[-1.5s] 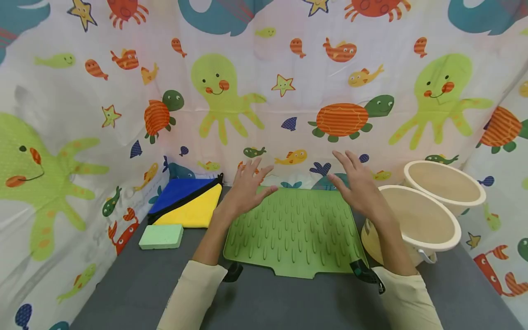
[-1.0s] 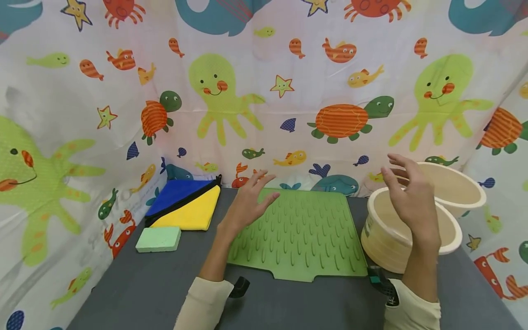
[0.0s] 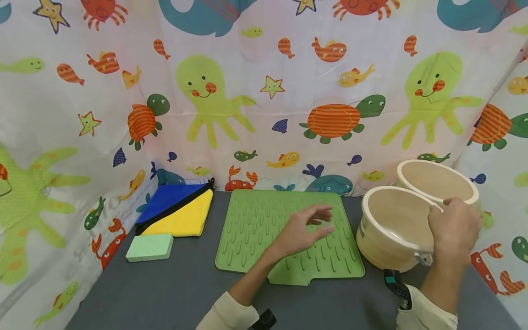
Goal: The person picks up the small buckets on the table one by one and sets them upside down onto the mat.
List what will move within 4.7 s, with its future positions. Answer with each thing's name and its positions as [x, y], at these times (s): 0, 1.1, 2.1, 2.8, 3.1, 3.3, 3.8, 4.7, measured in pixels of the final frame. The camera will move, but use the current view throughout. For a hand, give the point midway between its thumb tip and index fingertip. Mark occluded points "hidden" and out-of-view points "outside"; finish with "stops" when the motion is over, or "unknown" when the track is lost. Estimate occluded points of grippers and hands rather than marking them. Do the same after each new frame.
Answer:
small beige plastic bucket: [398, 229] [385, 212] [325, 175] [303, 171] [297, 169] [297, 165] [282, 167] [261, 167]
left hand: [334, 217] [346, 225] [302, 193] [277, 187] [269, 185] [267, 181] [261, 178] [248, 185]
right hand: [439, 205] [418, 209] [354, 189] [335, 168] [330, 178] [330, 182] [314, 186] [277, 194]

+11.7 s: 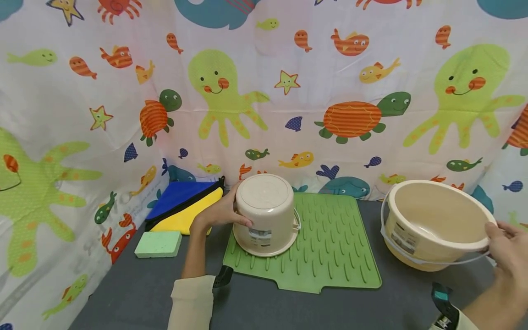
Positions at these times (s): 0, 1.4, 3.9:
small beige plastic bucket: hidden [382, 214] [344, 218]
left hand: [254, 197] [319, 186] [320, 249]

